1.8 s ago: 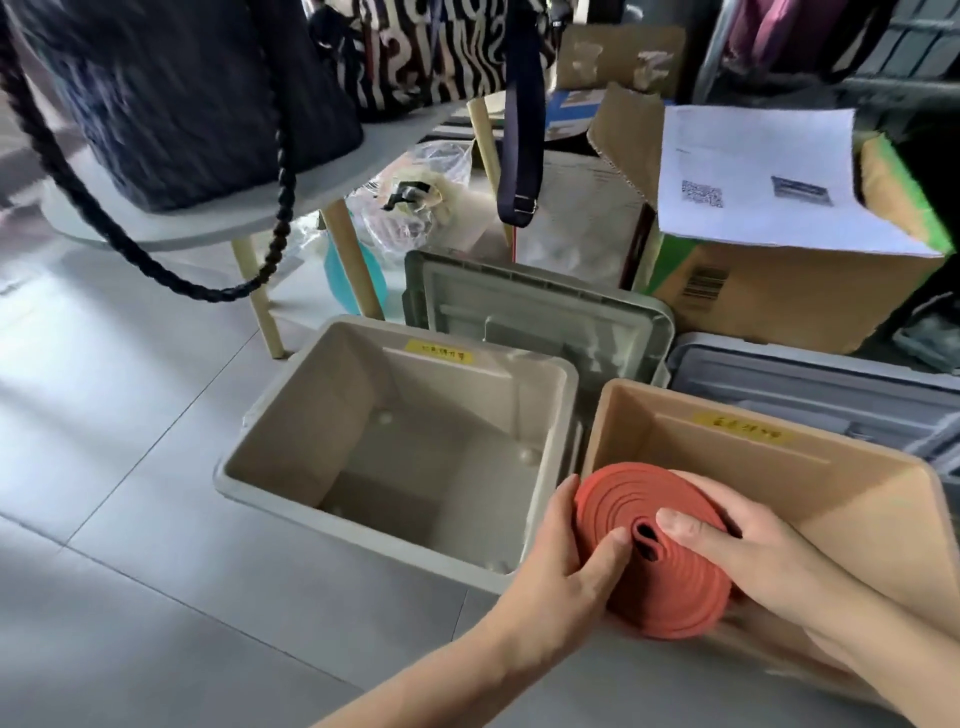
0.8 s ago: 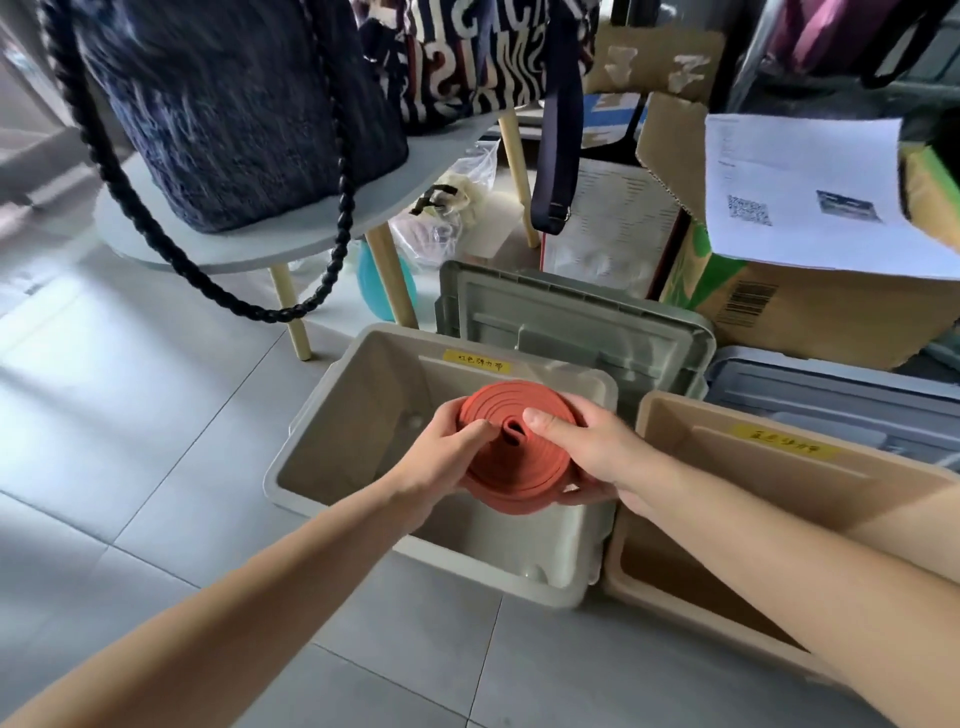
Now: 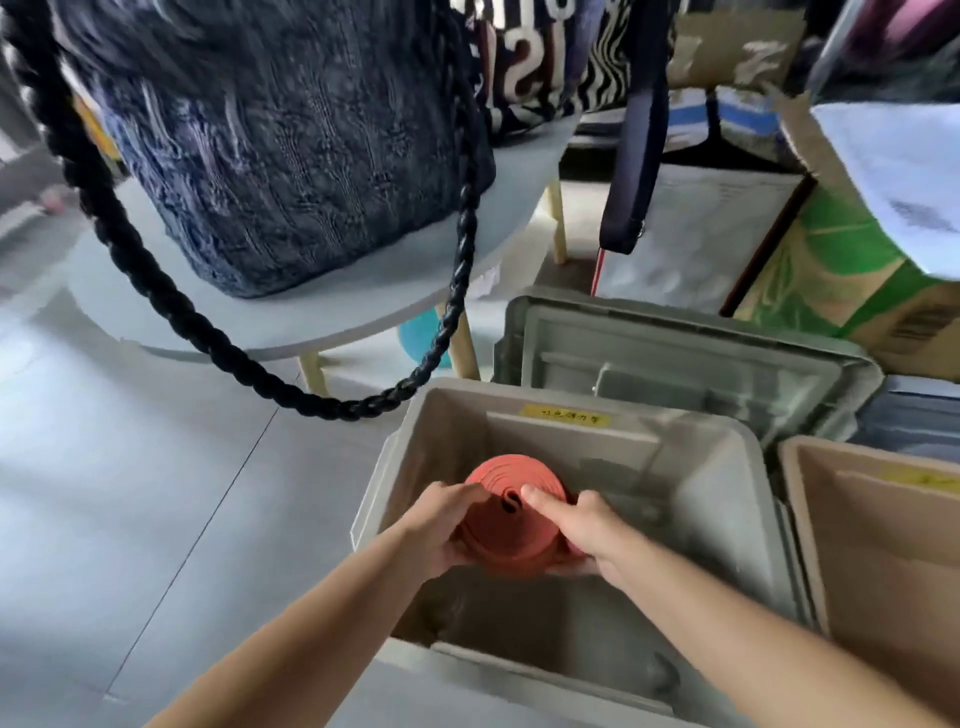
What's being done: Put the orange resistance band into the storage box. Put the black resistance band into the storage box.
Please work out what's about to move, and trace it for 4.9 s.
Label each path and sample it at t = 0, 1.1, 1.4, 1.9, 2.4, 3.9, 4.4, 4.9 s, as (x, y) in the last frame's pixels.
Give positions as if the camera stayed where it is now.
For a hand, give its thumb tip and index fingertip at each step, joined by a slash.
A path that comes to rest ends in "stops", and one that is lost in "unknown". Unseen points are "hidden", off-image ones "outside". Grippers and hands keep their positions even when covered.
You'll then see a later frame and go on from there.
orange resistance band: (513, 512) (481, 501) (479, 503) (481, 503) (481, 504) hidden hidden hidden
left hand: (494, 498)/(495, 499) (471, 503)/(468, 508) (467, 497)/(467, 509) (464, 482)/(463, 487) (468, 476)/(459, 481) unknown
right hand: (515, 486)/(542, 512) (488, 493)/(523, 511) (491, 494)/(544, 482) (534, 491)/(570, 477) (559, 498)/(592, 485) unknown

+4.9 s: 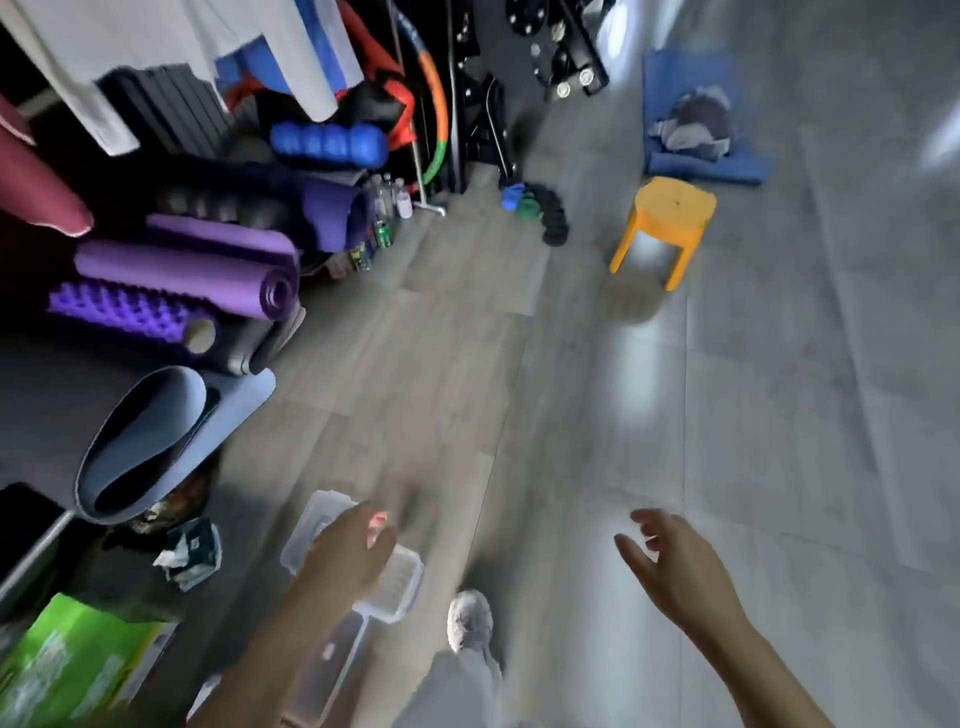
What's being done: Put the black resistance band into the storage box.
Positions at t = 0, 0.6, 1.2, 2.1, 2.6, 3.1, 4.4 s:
bunch of black resistance bands: (552, 218) (552, 218) (552, 218) (552, 218) (552, 218) (556, 244) (560, 221)
left hand: (389, 525)/(390, 511) (539, 219)/(538, 215) (553, 60)/(549, 60) (539, 124)/(531, 131) (543, 214)/(538, 221) (556, 238)/(553, 248) (556, 207)/(551, 215)
right hand: (615, 536)/(628, 516) (693, 213)/(698, 214) (664, 107)/(667, 111) (570, 108)/(567, 112) (551, 196)/(554, 196) (551, 234)/(548, 232) (560, 209)/(562, 204)

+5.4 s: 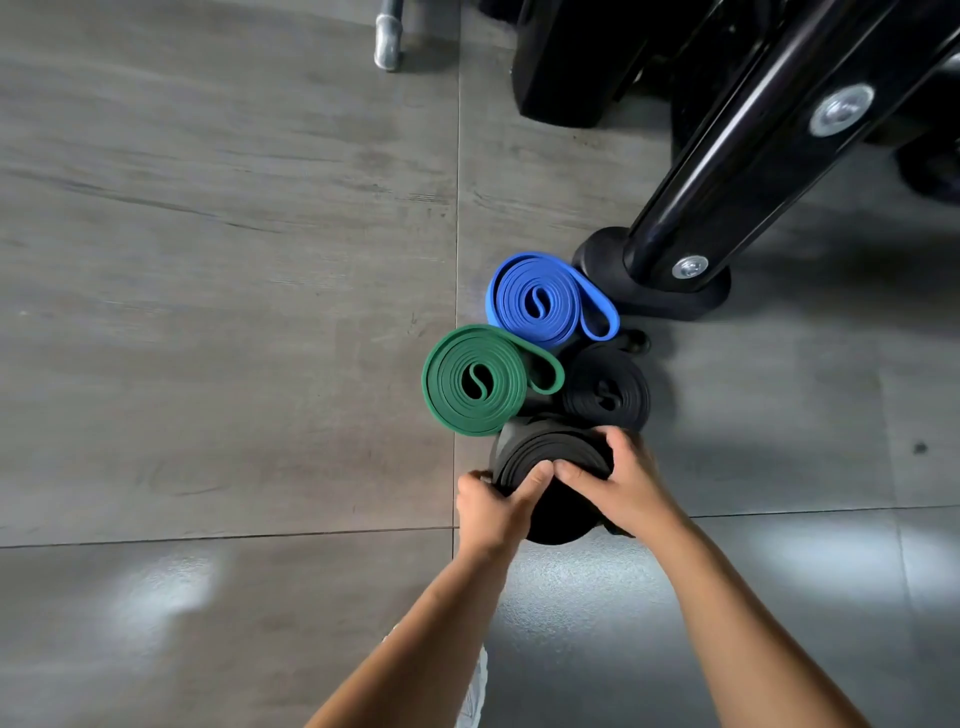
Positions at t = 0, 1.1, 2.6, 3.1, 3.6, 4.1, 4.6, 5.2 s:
bunch of black resistance bands: (554, 480) (640, 408) (495, 530) hidden hidden hidden hidden hidden
left hand: (557, 462)/(508, 478) (631, 390)/(571, 404) (455, 528)/(389, 459) unknown
right hand: (552, 469)/(583, 435) (641, 388)/(645, 345) (485, 542)/(477, 463) unknown

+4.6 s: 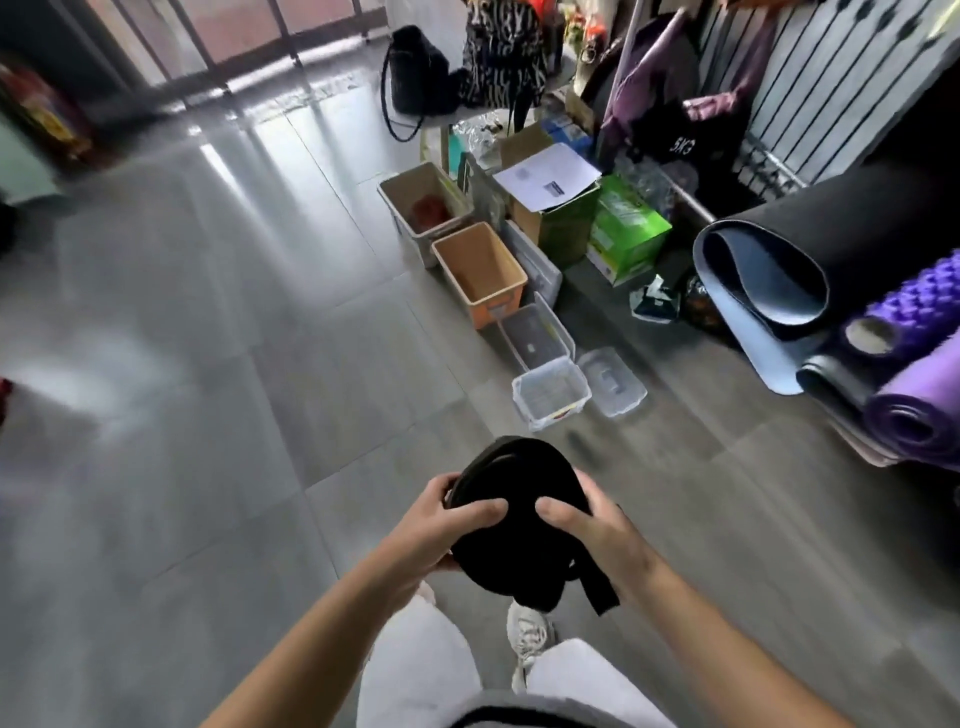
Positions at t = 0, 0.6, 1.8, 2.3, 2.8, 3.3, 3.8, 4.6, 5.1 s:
bunch of black resistance bands: (519, 519) (439, 324) (503, 374) (505, 393) (528, 428) (555, 418) (562, 416) (558, 416) (556, 411)
small clear storage box with latches: (550, 395) (550, 395) (550, 395) (550, 395) (565, 404) (562, 378) (548, 393) stops
left hand: (509, 504)/(497, 481) (433, 260)/(446, 280) (506, 346)/(513, 353) (503, 366)/(516, 374) (525, 401)/(528, 413) (548, 389)/(559, 397) (555, 393)/(560, 402) (564, 396)/(557, 397) (550, 397)/(549, 392)
right hand: (538, 505)/(530, 470) (447, 290)/(452, 297) (512, 360)/(519, 362) (507, 374)/(513, 378) (529, 408)/(532, 414) (551, 405)/(560, 411) (568, 399)/(566, 400) (559, 403)/(567, 423) (554, 409)/(562, 417)

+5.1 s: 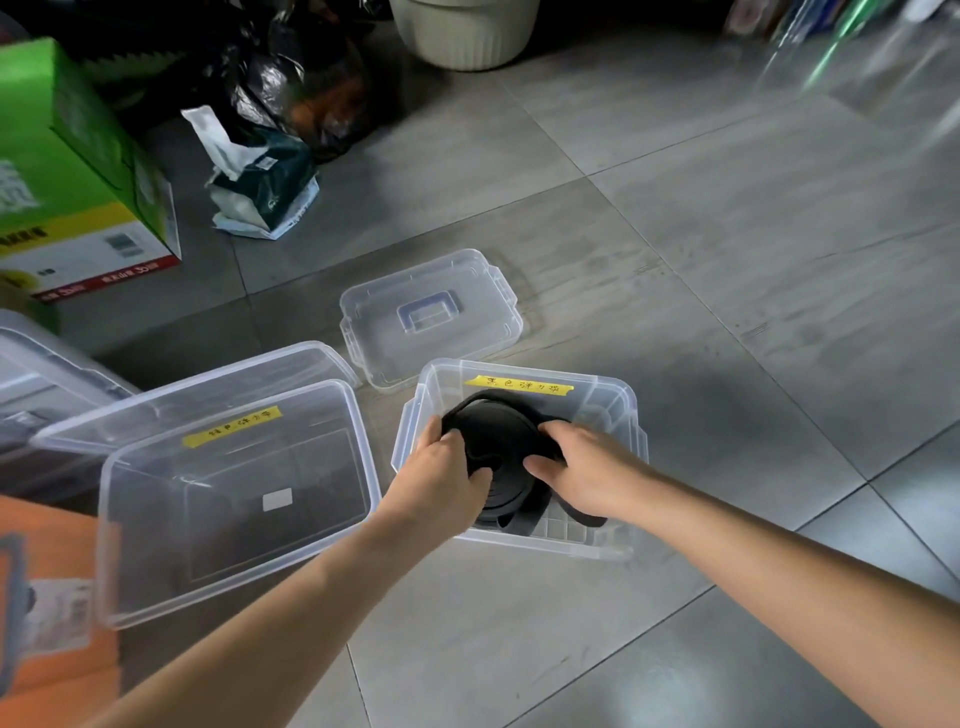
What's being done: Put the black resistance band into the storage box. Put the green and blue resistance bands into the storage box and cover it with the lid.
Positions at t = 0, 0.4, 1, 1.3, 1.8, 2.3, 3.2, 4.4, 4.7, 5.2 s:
bunch of black resistance bands: (498, 458) (484, 437) stops
small clear storage box with latches: (522, 458) (522, 458) (504, 420) (490, 434) stops
left hand: (482, 463)/(460, 463) (494, 535)/(477, 426) (492, 509)/(432, 419) (416, 494)/(362, 415) unknown
right hand: (523, 455)/(536, 440) (603, 474)/(623, 383) (585, 387)/(572, 318) (605, 450)/(604, 398) unknown

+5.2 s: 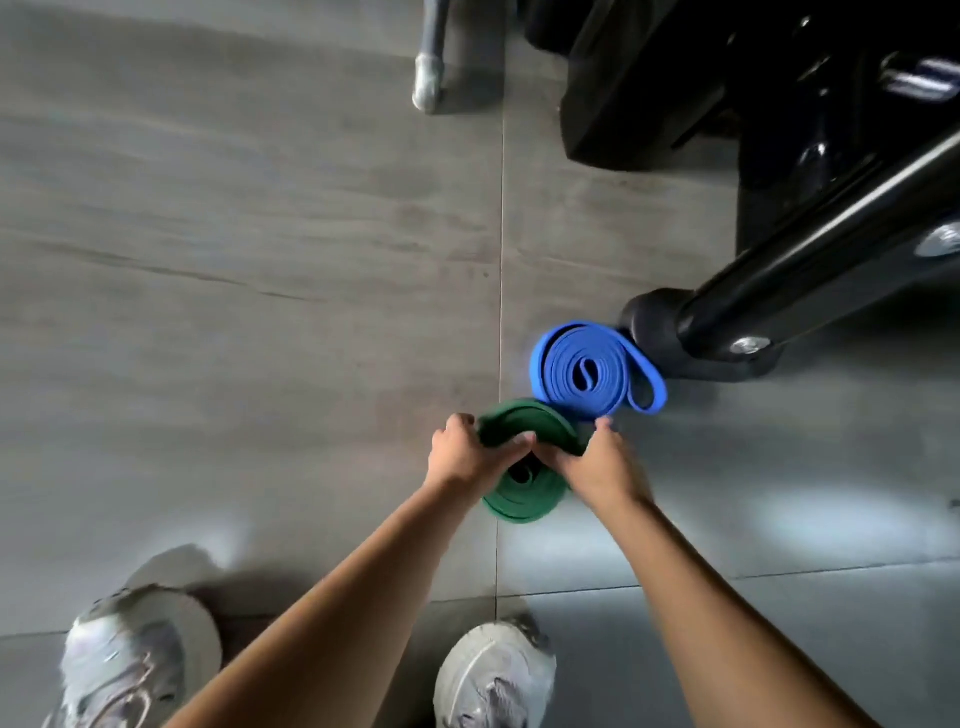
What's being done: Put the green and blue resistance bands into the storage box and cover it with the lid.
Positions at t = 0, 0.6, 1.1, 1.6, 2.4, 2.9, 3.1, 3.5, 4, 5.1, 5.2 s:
green resistance band: (525, 462) (504, 482) (493, 492) (450, 464) (80, 655) hidden hidden hidden hidden hidden hidden
blue resistance band: (583, 371) (583, 371) (583, 371) (581, 377) (498, 483) hidden hidden hidden hidden hidden hidden
left hand: (532, 437)/(486, 432) (537, 461)/(524, 381) (498, 459)/(513, 421) (448, 433)/(460, 397) (71, 568)/(93, 455) unknown
right hand: (537, 443)/(586, 433) (518, 468)/(538, 472) (502, 471)/(526, 422) (591, 370)/(608, 330) (514, 485)/(529, 460) unknown

